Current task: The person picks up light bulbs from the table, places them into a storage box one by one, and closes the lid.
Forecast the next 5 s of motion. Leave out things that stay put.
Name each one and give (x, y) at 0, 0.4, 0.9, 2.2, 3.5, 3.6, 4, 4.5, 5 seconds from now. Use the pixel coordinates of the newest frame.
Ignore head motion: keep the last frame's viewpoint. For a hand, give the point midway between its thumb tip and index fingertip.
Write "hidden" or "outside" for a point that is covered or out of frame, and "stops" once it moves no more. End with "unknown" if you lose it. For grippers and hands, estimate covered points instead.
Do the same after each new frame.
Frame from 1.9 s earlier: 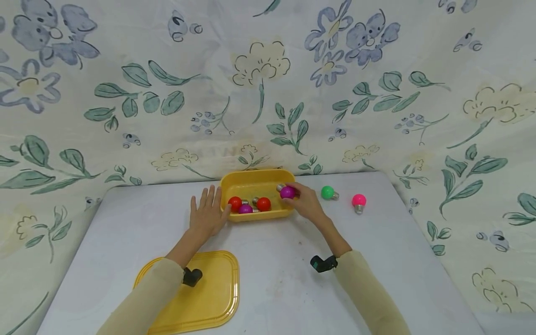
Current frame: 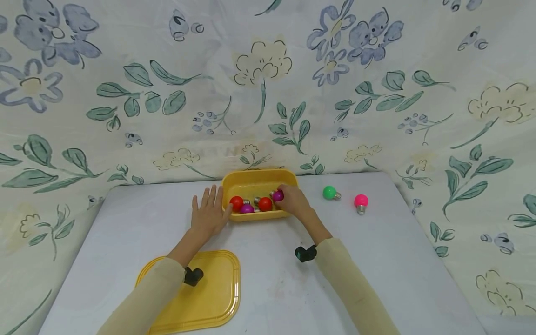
purple light bulb: (278, 195) (279, 196) (283, 193) (286, 188) stops
right hand: (263, 197) (263, 197) (266, 192) (313, 187) (347, 194) (347, 195) (349, 198) (350, 200) (343, 194)

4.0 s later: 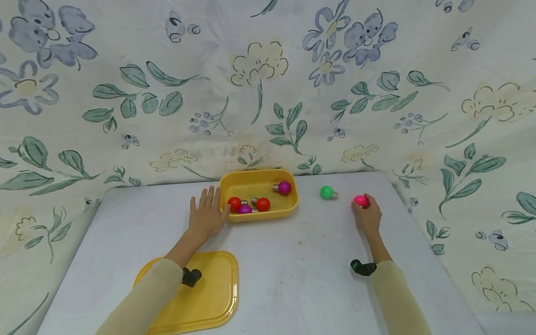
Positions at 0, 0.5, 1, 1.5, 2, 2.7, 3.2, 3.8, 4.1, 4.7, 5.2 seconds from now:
pink light bulb: (360, 201) (360, 202) (355, 196) (338, 186) (318, 177) (288, 176) (278, 181) (269, 184) (267, 187) (266, 191) (266, 192)
right hand: (346, 198) (347, 200) (341, 194) (324, 184) (304, 177) (274, 176) (263, 180) (255, 183) (253, 186) stops

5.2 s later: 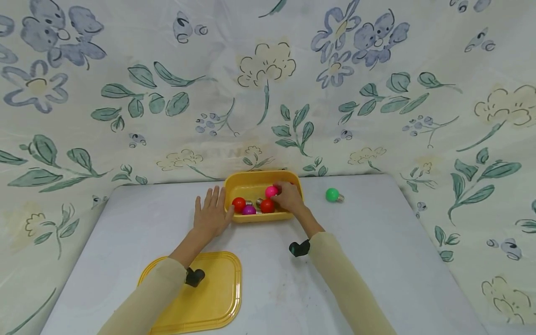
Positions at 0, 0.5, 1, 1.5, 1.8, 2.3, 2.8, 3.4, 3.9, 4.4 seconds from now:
green light bulb: (333, 195) (333, 195) (333, 195) (333, 195) (333, 195) (333, 195) (332, 195) (329, 195) (317, 184) (292, 181)
right hand: (259, 190) (260, 189) (274, 183) (302, 181) (315, 186) (320, 191) (320, 194) (318, 192) (305, 184) (281, 181)

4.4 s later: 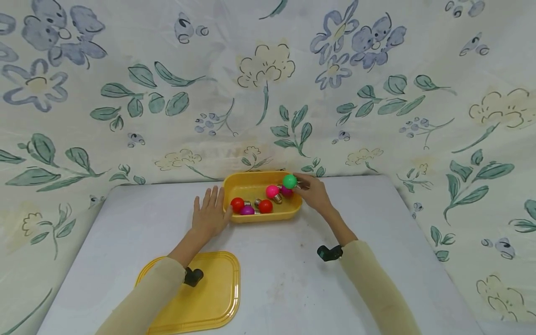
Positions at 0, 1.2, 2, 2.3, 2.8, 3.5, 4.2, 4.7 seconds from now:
green light bulb: (291, 181) (255, 185) (248, 190) (247, 191) (246, 192) (250, 188) stops
right hand: (279, 181) (242, 184) (236, 189) (236, 189) (236, 189) (242, 186) (264, 185) (278, 189)

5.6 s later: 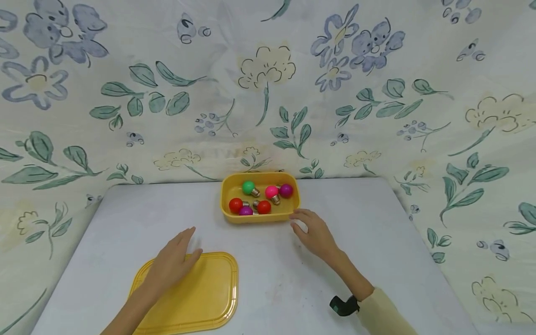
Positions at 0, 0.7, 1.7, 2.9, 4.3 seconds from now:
yellow box lid: (187, 292) (187, 292) (184, 292) (219, 284) (249, 259)
left hand: (186, 238) (152, 261) (128, 288) (164, 277) (194, 252)
right hand: (277, 221) (267, 248) (240, 279) (255, 271) (279, 244)

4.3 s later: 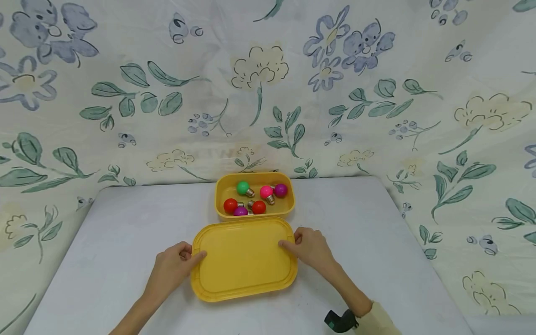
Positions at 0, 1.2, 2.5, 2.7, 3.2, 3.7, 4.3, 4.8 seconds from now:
yellow box lid: (244, 259) (251, 238) (252, 226) (253, 225) (253, 223) (252, 215) stops
left hand: (189, 253) (194, 238) (192, 218) (192, 218) (191, 217) (189, 211) stops
right hand: (274, 243) (283, 229) (286, 214) (288, 212) (287, 211) (288, 208) (289, 206) (287, 210)

